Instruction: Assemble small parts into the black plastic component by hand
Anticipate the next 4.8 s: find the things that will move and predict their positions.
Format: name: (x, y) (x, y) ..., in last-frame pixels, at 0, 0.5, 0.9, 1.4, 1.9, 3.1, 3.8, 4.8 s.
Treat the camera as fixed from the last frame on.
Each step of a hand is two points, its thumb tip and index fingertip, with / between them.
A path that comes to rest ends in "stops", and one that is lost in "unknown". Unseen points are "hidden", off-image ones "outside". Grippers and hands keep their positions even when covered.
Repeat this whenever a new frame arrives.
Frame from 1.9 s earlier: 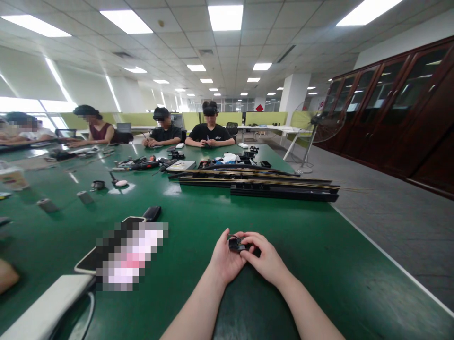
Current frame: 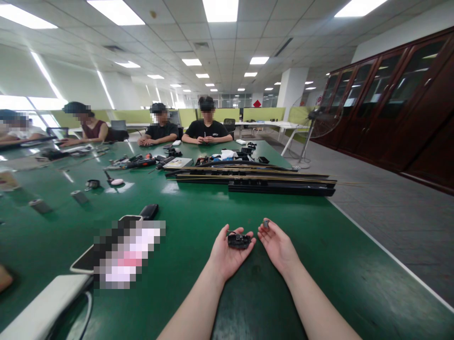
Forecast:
small gray metal part: (266, 222) (266, 222) (263, 222) (247, 232) hidden (241, 241) stops
right hand: (269, 223)/(267, 220) (269, 222)/(267, 220) (266, 223)/(267, 221) (250, 237)/(249, 229) (242, 249)/(237, 241) (250, 233)/(246, 235) stops

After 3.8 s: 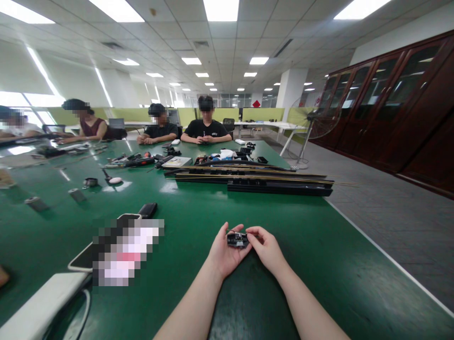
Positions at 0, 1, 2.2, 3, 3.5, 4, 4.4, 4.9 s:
small gray metal part: (239, 239) (241, 239) (241, 239) (240, 238) (239, 238) (243, 235) (246, 232) (249, 229)
right hand: (248, 234)/(245, 233) (249, 233)/(245, 233) (248, 233)/(245, 234) (249, 231)/(245, 231) (245, 243)/(239, 232) (243, 250)/(238, 242) (244, 244)/(241, 236) (250, 233)/(251, 228)

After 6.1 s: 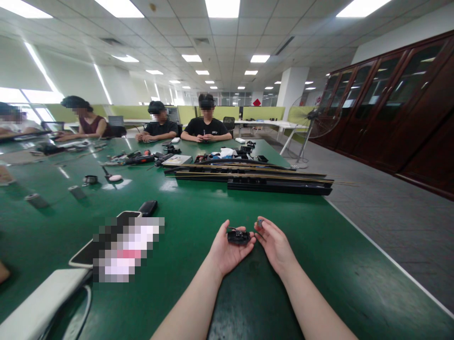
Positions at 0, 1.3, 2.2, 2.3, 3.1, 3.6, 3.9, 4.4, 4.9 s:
black plastic component: (238, 237) (238, 237) (237, 236) (237, 237) (243, 243) (245, 244) (241, 249) stops
small gray metal part: (260, 224) (254, 222) hidden hidden (243, 242) hidden hidden hidden hidden
left hand: (230, 221)/(243, 229) (230, 221)/(243, 229) (231, 222)/(240, 228) (231, 222)/(242, 228) (226, 220)/(230, 221) (243, 245)/(240, 232) (236, 257)/(236, 239) (238, 255)/(237, 242) (236, 257)/(237, 243)
right hand: (263, 222)/(261, 219) (257, 224)/(257, 217) (242, 247)/(236, 238) (243, 248)/(236, 237) (246, 250)/(242, 230) (247, 256)/(242, 240) (245, 256)/(241, 244) (244, 255)/(239, 246) (243, 258)/(238, 249)

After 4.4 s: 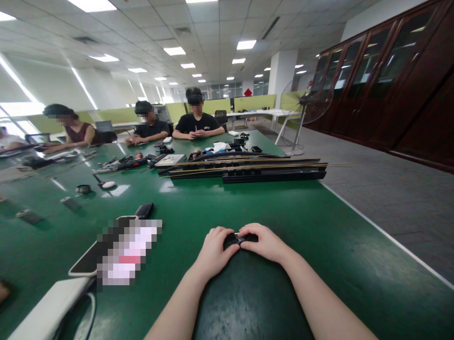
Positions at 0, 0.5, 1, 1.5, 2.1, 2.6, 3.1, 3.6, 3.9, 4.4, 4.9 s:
small gray metal part: hidden hidden (242, 231) (251, 220) (257, 215) (256, 217) (247, 220) (238, 233) (238, 235) stops
right hand: (242, 245)/(237, 238) (242, 248)/(236, 240) (244, 234)/(242, 227) (253, 221)/(252, 216) (261, 214)/(258, 212) (259, 215)/(258, 211) (249, 223)/(248, 216) (241, 237)/(237, 230) (241, 246)/(236, 239) (241, 248)/(235, 241) (244, 247)/(237, 235)

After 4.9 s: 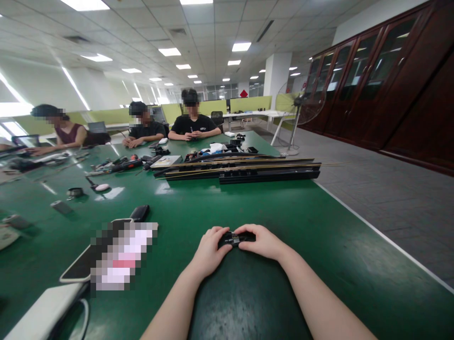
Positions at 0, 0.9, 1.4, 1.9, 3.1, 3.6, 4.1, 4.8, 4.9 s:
small gray metal part: (236, 239) (235, 238) (238, 240) (240, 238) (240, 241) (243, 235) (248, 225) (255, 221) (255, 221)
right hand: (241, 247)/(234, 236) (245, 231)/(237, 228) (255, 232)/(246, 228) (248, 236)/(241, 230) (243, 249)/(238, 242) (244, 239)/(241, 233) (250, 227)/(248, 220) (258, 220)/(254, 216) (259, 220)/(255, 216)

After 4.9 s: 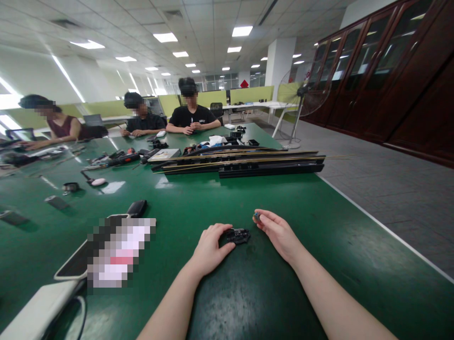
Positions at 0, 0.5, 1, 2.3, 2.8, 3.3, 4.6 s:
small gray metal part: (257, 216) (257, 216) (245, 224) (239, 238) (238, 234) stops
right hand: (260, 216)/(256, 211) (260, 216)/(257, 211) (247, 229)/(245, 222) (244, 247)/(237, 234) (246, 243)/(240, 227) (243, 241)/(239, 228) (242, 242)/(238, 232)

